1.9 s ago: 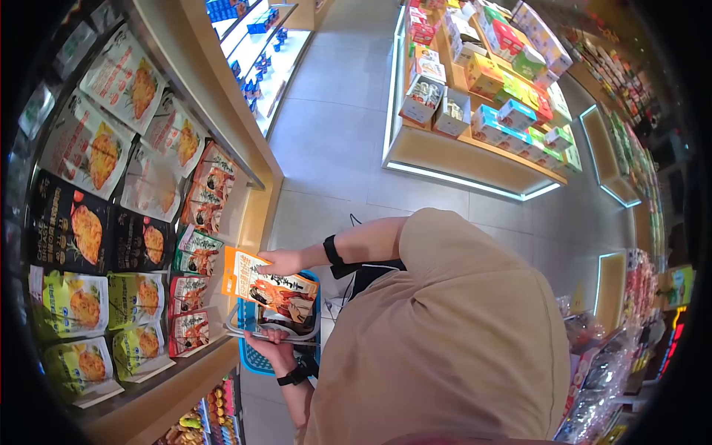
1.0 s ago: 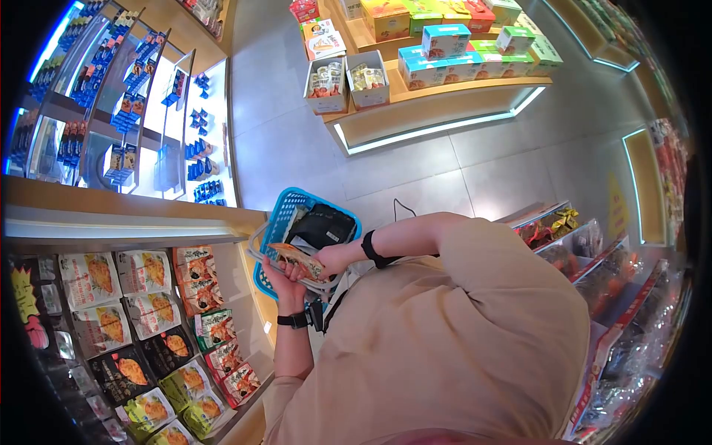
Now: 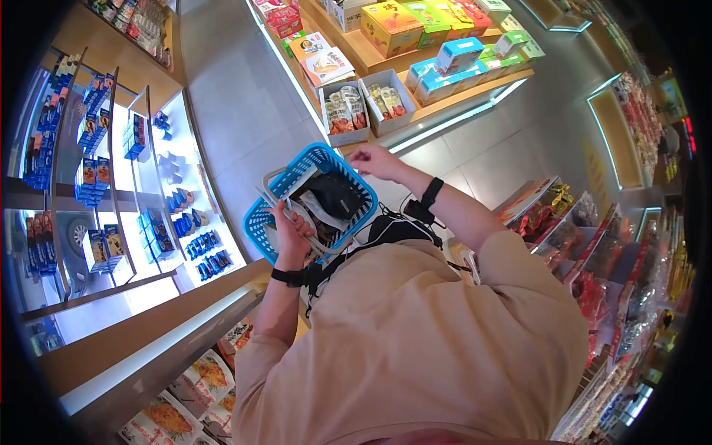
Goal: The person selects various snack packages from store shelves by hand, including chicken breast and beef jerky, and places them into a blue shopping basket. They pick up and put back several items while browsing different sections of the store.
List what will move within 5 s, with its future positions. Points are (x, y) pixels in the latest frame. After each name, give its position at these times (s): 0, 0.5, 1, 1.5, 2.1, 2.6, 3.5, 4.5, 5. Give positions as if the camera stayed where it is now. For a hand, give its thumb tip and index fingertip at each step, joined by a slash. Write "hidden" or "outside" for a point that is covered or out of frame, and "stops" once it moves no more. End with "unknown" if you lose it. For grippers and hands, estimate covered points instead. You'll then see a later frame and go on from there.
blue shopping basket: (310, 206) (264, 182) (246, 147) (249, 126) (240, 117) (244, 121) (246, 130) (238, 128) (235, 128)
red and white snack packets: (345, 111) (345, 111) (345, 101) (345, 100) (323, 83) (279, 111) hidden hidden hidden
silver and red snack packets: hidden hidden hidden hidden hidden (320, 86) (338, 93) (338, 90) (280, 96)
left hand: (279, 200)/(292, 218) (225, 186)/(237, 201) (208, 155)/(220, 168) (222, 123)/(225, 138) (223, 108)/(227, 124) (226, 112)/(230, 127) (213, 128)/(219, 141) (212, 125)/(218, 138) (216, 121)/(224, 131)
right hand: (353, 167)/(353, 162) (354, 107)/(342, 98) (355, 102)/(344, 97) (351, 93)/(349, 94) (332, 73)/(339, 70) (277, 105)/(280, 103) (332, 104)/(351, 99) (349, 92)/(353, 87) (291, 102)/(299, 95)

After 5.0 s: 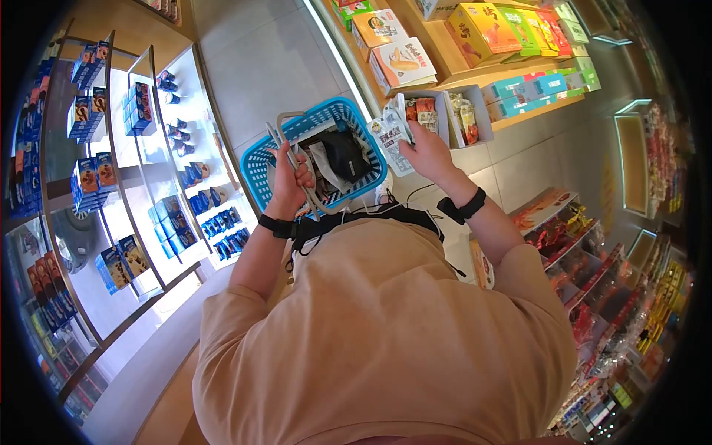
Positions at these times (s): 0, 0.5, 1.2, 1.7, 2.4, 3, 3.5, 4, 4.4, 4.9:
blue shopping basket: (315, 157) (306, 160) (308, 159) (308, 160) (294, 157) (297, 164) (281, 169) (244, 156) (219, 121) (198, 60)
silver and red snack packets: (392, 136) (342, 136) (340, 144) (337, 145) (329, 136) (331, 148) (313, 159) (268, 131) (237, 89) (222, 38)
left hand: (285, 143)/(300, 160) (278, 145)/(289, 166) (275, 145)/(286, 166) (270, 146)/(280, 168) (244, 151)/(256, 171) (250, 155)/(255, 176) (251, 152)/(249, 169) (204, 133)/(210, 149) (175, 105)/(184, 113) (175, 52)/(178, 60)
right hand: (401, 143)/(409, 131) (350, 154)/(354, 144) (342, 168)/(348, 145) (334, 168)/(346, 155) (471, 127)/(474, 127) (487, 162)/(489, 163) (465, 280)/(464, 283) (472, 260)/(455, 263) (467, 208)/(446, 215) (417, 73)/(399, 91)

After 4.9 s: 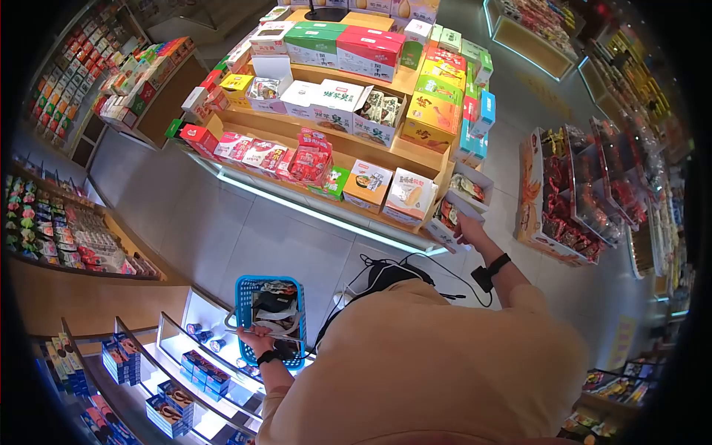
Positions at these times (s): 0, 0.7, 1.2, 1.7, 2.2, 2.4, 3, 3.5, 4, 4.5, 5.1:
blue shopping basket: (270, 319) (229, 244) (220, 213) (205, 205) (204, 203) (205, 203) (200, 205) (198, 210) (194, 205) (194, 196) (188, 186)
silver and red snack packets: (280, 290) (252, 230) (243, 203) (230, 195) (231, 192) hidden hidden hidden hidden hidden hidden
black and cream tofu snack packets: (380, 109) (379, 103) (381, 102) (386, 95) (247, 160) (234, 181) (230, 196) (216, 199) (211, 196) (210, 187) (203, 177)
left hand: (239, 326)/(252, 331) (184, 251)/(199, 263) (177, 218)/(187, 229) (177, 206)/(184, 218) (186, 199)/(191, 212) (190, 198)/(193, 211) (186, 200)/(191, 212) (178, 206)/(182, 219) (175, 206)/(176, 219) (172, 200)/(173, 210) (172, 187)/(171, 196)
right hand: (458, 211)/(456, 231) (373, 108)/(384, 105) (372, 108)/(383, 103) (380, 97)/(388, 93) (249, 166)/(251, 152) (236, 188)/(238, 175) (226, 206)/(232, 195) (239, 127)/(251, 123) (257, 86)/(263, 78) (268, 86)/(270, 79) (241, 98)/(253, 85)

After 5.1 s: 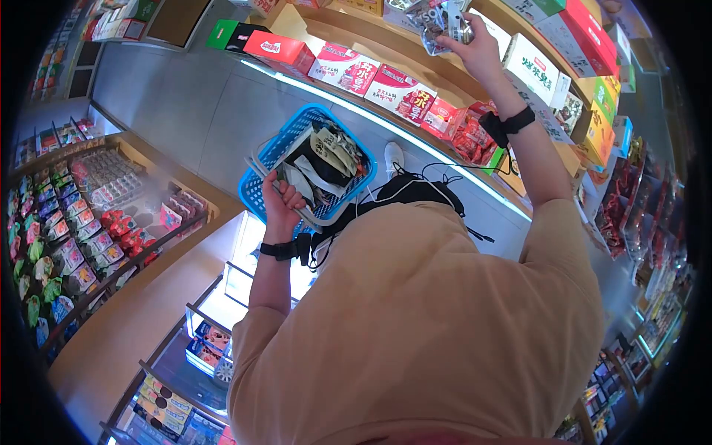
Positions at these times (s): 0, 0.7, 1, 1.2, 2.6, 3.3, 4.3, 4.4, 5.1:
blue shopping basket: (308, 169) (298, 212) (328, 233) (355, 240) (444, 244) (495, 320) (599, 314) (605, 311) (634, 276)
black and cream tofu snack packets: (332, 150) (337, 210) (366, 238) (390, 245) (457, 254) (497, 327) (592, 329) (598, 324) (631, 284)
clear and black tofu snack packets: (441, 22) (351, 224) (386, 231) (398, 227) hidden hidden hidden hidden hidden
left hand: (273, 172)/(279, 192) (289, 193)/(284, 214) (319, 213)/(314, 234) (343, 222)/(336, 242) (446, 238)/(442, 240) (503, 312)/(498, 315) (603, 313)/(602, 313) (610, 309)/(608, 308) (638, 271)/(636, 273)
right hand: (439, 41)/(458, 21) (355, 250)/(365, 237) (385, 255)/(394, 248) (395, 255)/(405, 249) (396, 345)/(395, 345) (450, 350)/(445, 347) (547, 355)/(545, 354) (550, 349)/(547, 349) (631, 296)/(631, 296)

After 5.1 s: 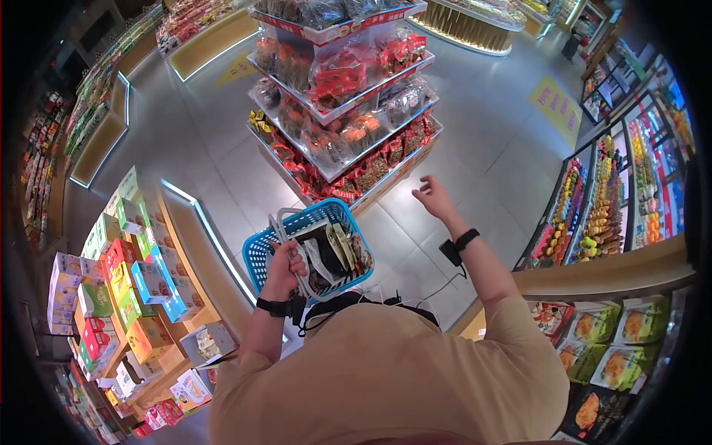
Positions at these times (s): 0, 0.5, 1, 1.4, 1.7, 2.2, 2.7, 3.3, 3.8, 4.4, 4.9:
blue shopping basket: (308, 251) (298, 223) (319, 202) (329, 184) (319, 174) (320, 180) (326, 183) (332, 178) (340, 186) (347, 205) (344, 227)
black and cream tofu snack packets: (339, 247) (323, 215) (337, 189) (353, 177) (355, 178) (358, 179) (362, 180) (353, 168) (353, 178) (353, 201) (348, 216)
red and clear jerky packet: (334, 86) (334, 86) (337, 79) (364, 107) (361, 149) (335, 176) (329, 184) (320, 163) (320, 179) (326, 205) (323, 228)
left hand: (294, 243)/(291, 254) (278, 219)/(280, 229) (289, 199)/(291, 209) (304, 175)/(306, 185) (309, 167)/(311, 177) (317, 170)/(320, 179) (322, 176)/(324, 185) (312, 180)/(315, 190) (314, 193)/(318, 203) (325, 219)/(331, 226) (323, 243)/(331, 253)
right hand: (414, 193)/(423, 183) (347, 103)/(342, 77) (343, 83)/(340, 79) (374, 102)/(373, 93) (369, 135)/(367, 132) (336, 162)/(333, 161) (327, 170)/(328, 173) (385, 101)/(389, 103) (399, 151)/(401, 149) (371, 165)/(365, 163) (382, 177)/(380, 175)

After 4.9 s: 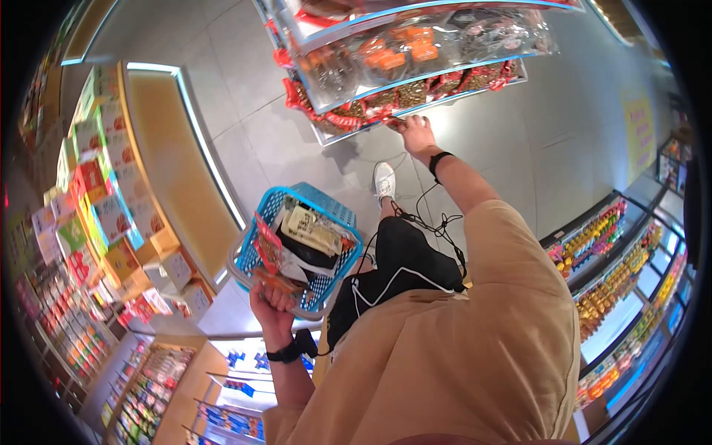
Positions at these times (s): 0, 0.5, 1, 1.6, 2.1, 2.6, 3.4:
blue shopping basket: (298, 250) (260, 336) (265, 381) (274, 385) (276, 364) (264, 337) (261, 318)
black and cream tofu snack packets: (311, 229) (276, 323) hidden hidden hidden hidden hidden
red and clear jerky packet: (267, 247) (240, 323) (251, 372) (254, 378) (255, 359) (254, 338) (262, 324)
red bag of peanuts: (389, 118) (350, 327) (283, 385) (276, 407) (281, 380) (264, 344) (256, 325)
left hand: (259, 281)/(266, 298) (242, 335)/(252, 343) (253, 374)/(261, 377) (262, 381)/(270, 385) (259, 366)/(266, 367) (261, 342)/(263, 337) (268, 324)/(265, 320)
right hand: (405, 134)/(404, 127) (396, 297)/(389, 283) (288, 359)/(287, 352) (297, 361)/(300, 358) (384, 256)/(390, 245) (427, 281)/(436, 274) (293, 278)/(303, 275)

